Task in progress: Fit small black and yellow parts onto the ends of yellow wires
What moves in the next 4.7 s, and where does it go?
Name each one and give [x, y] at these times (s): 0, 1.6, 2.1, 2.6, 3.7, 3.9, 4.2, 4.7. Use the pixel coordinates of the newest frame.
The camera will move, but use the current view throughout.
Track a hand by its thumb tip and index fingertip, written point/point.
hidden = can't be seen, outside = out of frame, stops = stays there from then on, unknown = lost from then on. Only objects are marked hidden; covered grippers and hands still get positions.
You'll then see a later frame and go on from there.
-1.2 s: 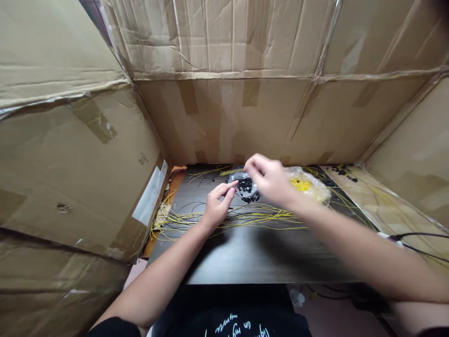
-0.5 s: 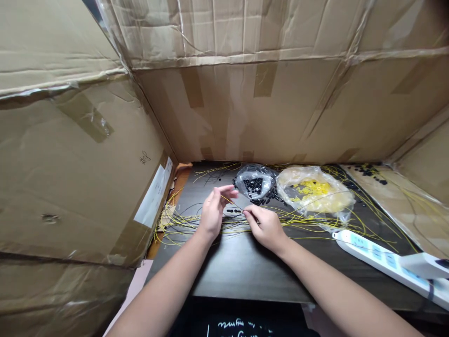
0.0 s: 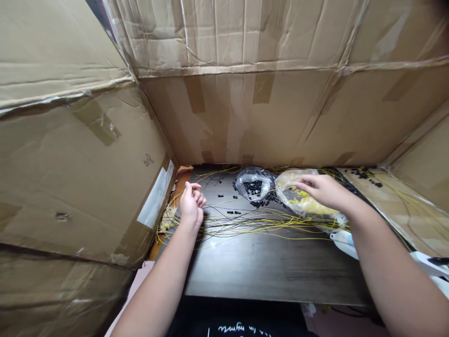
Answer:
thin yellow wire: [242, 188] [281, 207] [285, 210] [269, 213] [240, 256] [239, 261] [244, 271] [244, 272]
right hand: [295, 184]/[301, 190] [329, 190]/[336, 193] [324, 192]/[330, 195] [313, 186]/[315, 187] [262, 201]/[262, 205] [260, 203]/[259, 207] [250, 212]/[248, 214] [251, 212]/[250, 213]

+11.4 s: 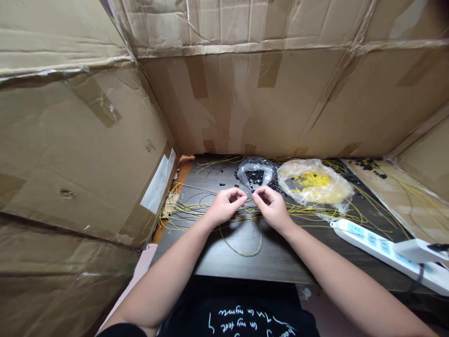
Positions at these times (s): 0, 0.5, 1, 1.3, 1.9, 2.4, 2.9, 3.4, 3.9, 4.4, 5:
right hand: [254, 196]/[255, 199] [250, 199]/[248, 200] [250, 197]/[249, 200] [251, 196]/[247, 196] [250, 196]/[249, 199] [254, 196]/[250, 188] [251, 201]/[250, 202] [252, 200]/[251, 203] [252, 200]/[250, 196] [252, 200]/[251, 203] [255, 199]/[255, 195]

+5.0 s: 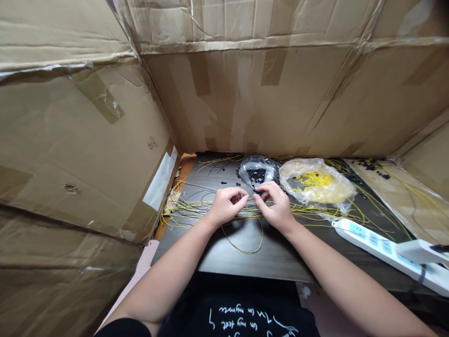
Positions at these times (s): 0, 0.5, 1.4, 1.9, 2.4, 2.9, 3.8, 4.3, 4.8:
right hand: [257, 197]/[257, 193] [255, 199]/[252, 193] [254, 199]/[252, 195] [254, 201]/[250, 196] [254, 201]/[252, 201] [253, 199]/[251, 198] [253, 198]/[250, 194] [253, 200]/[249, 200] [251, 195]/[250, 198]

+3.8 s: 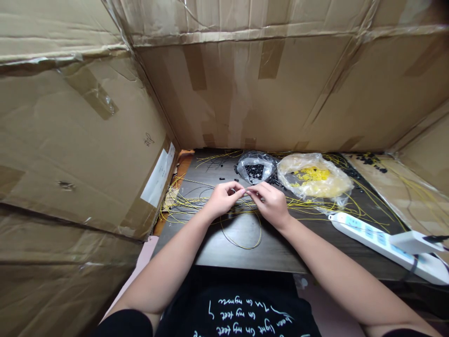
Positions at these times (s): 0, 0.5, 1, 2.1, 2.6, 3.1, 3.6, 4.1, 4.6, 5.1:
left hand: [247, 191]/[245, 194] [246, 193]/[246, 196] [245, 195]/[247, 193] [244, 192]/[244, 193] [240, 189]/[241, 191] [238, 188]/[238, 190] [234, 184]/[234, 186] [230, 180]/[231, 182] stops
right hand: [250, 194]/[247, 189] [250, 195]/[246, 195] [248, 191]/[248, 194] [249, 190]/[247, 192] [254, 172]/[252, 173] [253, 173]/[251, 172] [255, 172]/[254, 173] [234, 179]/[236, 180] [242, 180]/[241, 180] [237, 193]/[237, 192]

